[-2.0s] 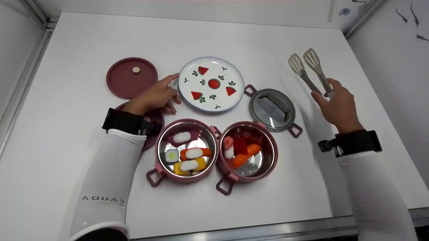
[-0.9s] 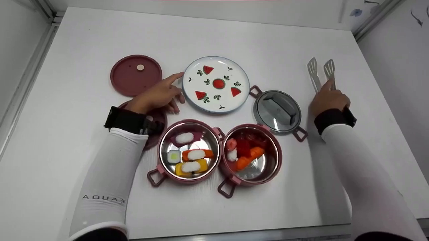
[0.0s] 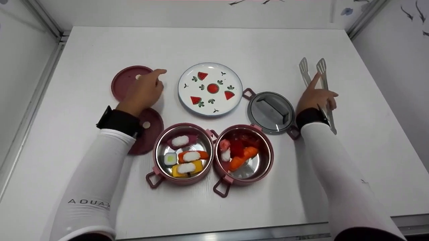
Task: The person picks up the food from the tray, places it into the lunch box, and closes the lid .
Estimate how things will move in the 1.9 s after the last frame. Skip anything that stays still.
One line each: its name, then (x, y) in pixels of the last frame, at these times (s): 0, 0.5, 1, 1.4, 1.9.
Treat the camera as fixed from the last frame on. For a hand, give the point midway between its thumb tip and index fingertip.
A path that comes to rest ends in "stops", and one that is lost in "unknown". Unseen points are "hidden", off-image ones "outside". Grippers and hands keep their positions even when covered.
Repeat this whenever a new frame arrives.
maroon inner lid with white knob: (131, 82) (131, 82) (140, 85) (153, 71) (196, 71)
left hand: (168, 78) (153, 94) (158, 98) (159, 82) (196, 81)
right hand: (316, 91) (314, 90) (315, 90) (316, 90) (302, 66)

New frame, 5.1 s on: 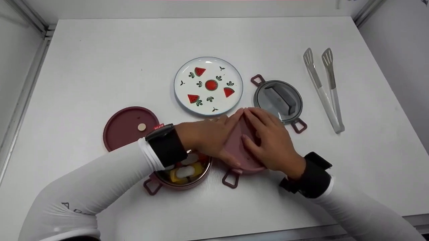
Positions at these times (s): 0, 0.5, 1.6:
left hand: (246, 139) (246, 139) (217, 121)

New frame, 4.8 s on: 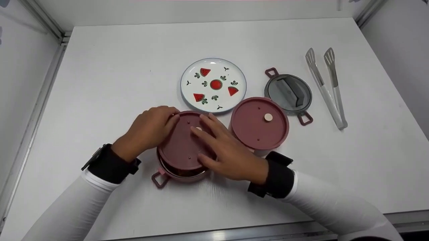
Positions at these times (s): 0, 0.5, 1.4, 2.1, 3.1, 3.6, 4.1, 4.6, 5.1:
maroon inner lid with white knob: (187, 141) (182, 148) (184, 150) (186, 149) stops
left hand: (185, 119) (180, 125) (186, 123) (195, 124) (194, 125) (194, 126) (190, 125) (169, 162) (166, 157)
right hand: (199, 142) (194, 153) (197, 146) (191, 132) unknown

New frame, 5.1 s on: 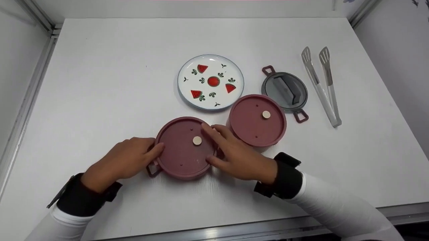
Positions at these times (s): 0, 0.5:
left hand: (164, 153) (169, 141)

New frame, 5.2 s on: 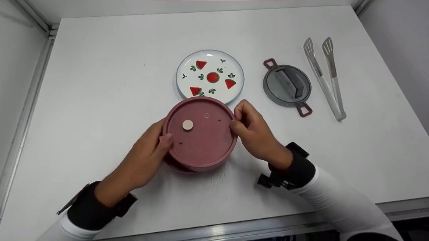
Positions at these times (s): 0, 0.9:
maroon inner lid with white knob: (200, 133) (188, 134)
pink lunch box tier with red and orange food: (200, 147) (188, 147)
left hand: (177, 127) (166, 127)
right hand: (238, 123) (219, 118)

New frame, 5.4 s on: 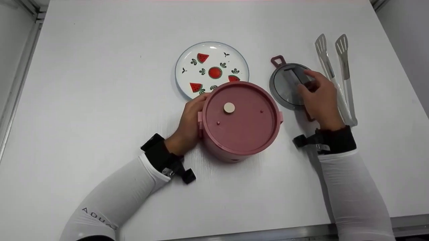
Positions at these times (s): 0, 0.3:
right hand: (302, 79) (307, 72)

